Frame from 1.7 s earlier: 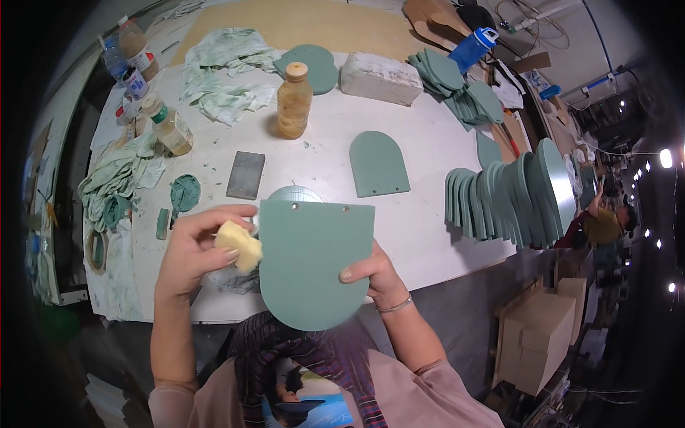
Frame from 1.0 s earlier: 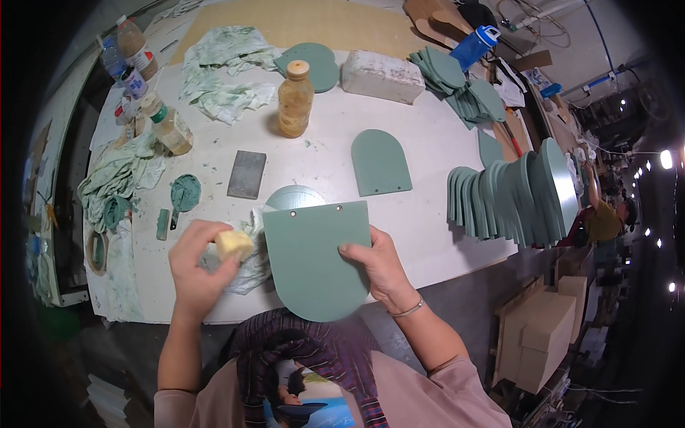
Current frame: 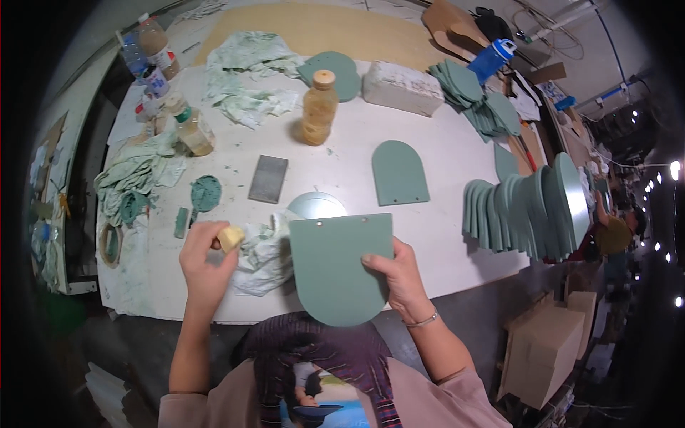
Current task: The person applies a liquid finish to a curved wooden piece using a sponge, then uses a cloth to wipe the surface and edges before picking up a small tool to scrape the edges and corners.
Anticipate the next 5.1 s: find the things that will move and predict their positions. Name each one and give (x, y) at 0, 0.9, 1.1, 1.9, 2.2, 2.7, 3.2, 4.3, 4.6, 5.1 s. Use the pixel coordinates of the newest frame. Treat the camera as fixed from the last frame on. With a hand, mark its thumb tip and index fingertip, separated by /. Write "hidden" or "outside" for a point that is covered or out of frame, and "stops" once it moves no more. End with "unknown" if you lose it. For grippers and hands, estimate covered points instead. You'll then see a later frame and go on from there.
green arched wooden board: (341, 267) (334, 264) (330, 262) (341, 275) (342, 278) stops
yellow sponge: (230, 238) (192, 199) stops
small putty-coated scraper blade: (196, 212) hidden hidden (243, 253) (249, 257) (249, 257) (249, 252) (246, 236) stops
left hand: (232, 248)/(227, 226) (196, 217)/(190, 215) (194, 217)/(188, 219) (230, 255)/(229, 245) (238, 261)/(237, 251) (241, 261)/(242, 252) (238, 257)/(241, 247) (233, 249)/(237, 237) stops
right hand: (366, 257)/(359, 240) (357, 254)/(351, 237) (354, 252)/(348, 235) (370, 266)/(360, 242) (372, 271)/(361, 244) stops

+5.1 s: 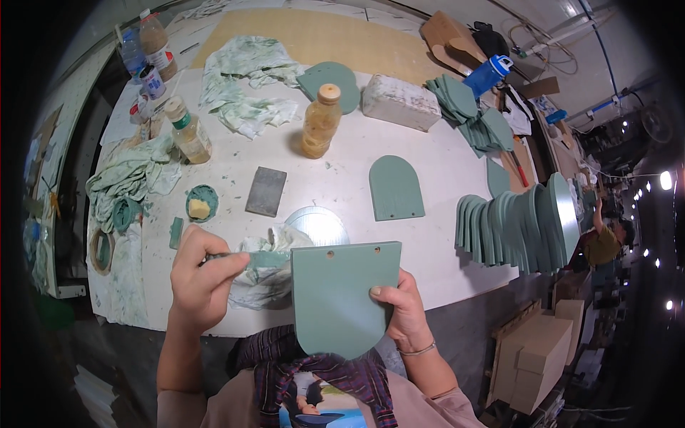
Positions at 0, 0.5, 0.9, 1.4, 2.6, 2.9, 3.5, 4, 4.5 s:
small putty-coated scraper blade: (256, 259) (254, 258) (257, 271) (254, 267) (261, 267) (262, 265) (262, 268) (264, 273) (260, 274)

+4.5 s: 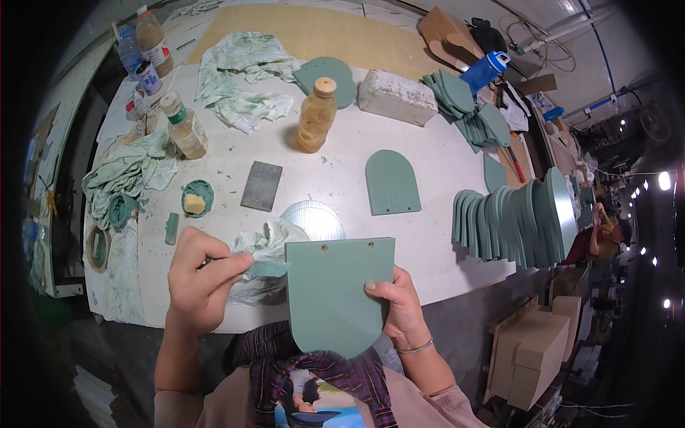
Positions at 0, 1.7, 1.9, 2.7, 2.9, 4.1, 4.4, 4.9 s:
green arched wooden board: (339, 295) hidden (338, 295) (342, 290) (343, 287) (341, 286) (341, 285) (343, 281)
small putty-coated scraper blade: (255, 267) (254, 262) (249, 256) (251, 252) (255, 252) (256, 242) (258, 244) (261, 244)
left hand: (239, 268)/(246, 255) (239, 264)/(243, 251) (233, 261)/(238, 247) (231, 261)/(240, 241) (234, 259)/(243, 245) (240, 251)/(248, 244) stops

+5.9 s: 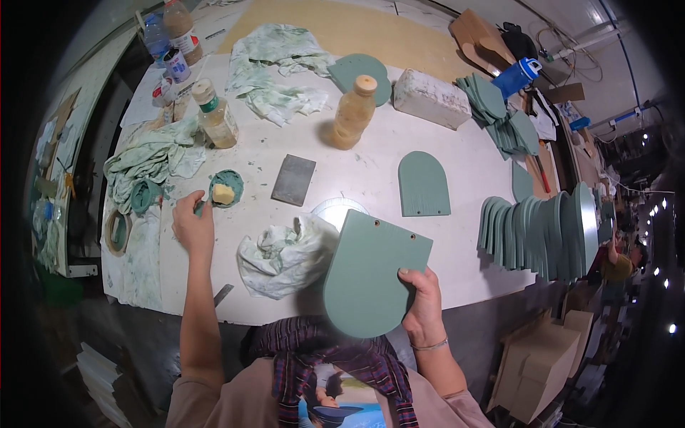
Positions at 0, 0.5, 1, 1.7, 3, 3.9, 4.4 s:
green arched wooden board: (374, 274) (374, 277) (382, 285) (372, 285) (353, 289) (359, 291) (363, 296)
small putty-coated scraper blade: (198, 209) (204, 216) (204, 216) (204, 216) (204, 216) (198, 198) (285, 267)
green-stained white cloth: (285, 256) (292, 254) (354, 281) (324, 223) (283, 238) stops
left hand: (204, 204)/(199, 193) (282, 257)/(290, 230) (299, 288)/(326, 281) (304, 211)/(297, 197) (186, 214)/(184, 206) (195, 208)/(194, 211) (271, 262)/(276, 261)
right hand: (401, 272)/(395, 255) (404, 273)/(397, 258) (407, 282)/(401, 260) (399, 286)/(395, 269) (380, 292)/(376, 272) (387, 292)/(381, 277) (391, 301)/(386, 279)

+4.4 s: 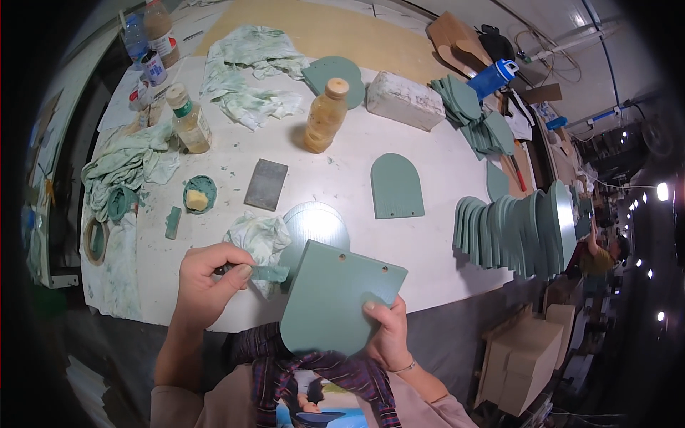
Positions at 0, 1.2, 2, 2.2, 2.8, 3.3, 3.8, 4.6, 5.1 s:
small putty-coated scraper blade: (258, 273) (264, 258) (270, 270) (269, 262) (269, 255) (273, 253) (274, 264) (274, 271) (271, 263)
left hand: (245, 268)/(250, 267) (258, 253)/(251, 251) (258, 272)/(262, 278) (257, 266)/(261, 274) (255, 259)/(259, 268) (259, 256)/(262, 270) (262, 265)/(269, 277) (259, 270)/(264, 281) (258, 264)/(263, 255)

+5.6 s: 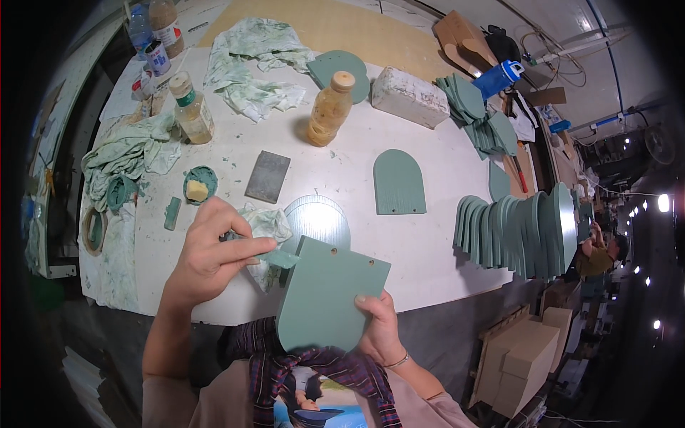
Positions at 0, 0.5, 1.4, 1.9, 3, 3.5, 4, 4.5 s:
green arched wooden board: (330, 295) (328, 294) (327, 295) (341, 276) (358, 263) (360, 263) (363, 262) (369, 262)
yellow sponge: (196, 189) (196, 189) (196, 189) (196, 189) (196, 192) (197, 188) (247, 233) (279, 257)
small putty-coated scraper blade: (269, 255) (267, 256) (265, 237) (178, 207) (189, 208) stops
left hand: (254, 261)/(273, 244) (249, 258)/(269, 243) (246, 240)/(266, 225) (180, 216)/(177, 196) (192, 207)/(186, 185) (200, 196)/(194, 177) (246, 239)/(250, 214) (273, 269)/(279, 236)
right hand: (357, 297)/(346, 279) (355, 295)/(345, 277) (354, 295)/(345, 277) (370, 280)/(364, 263) (388, 274)/(380, 255) (389, 274)/(381, 255) (393, 270)/(389, 251) (401, 271)/(393, 249)

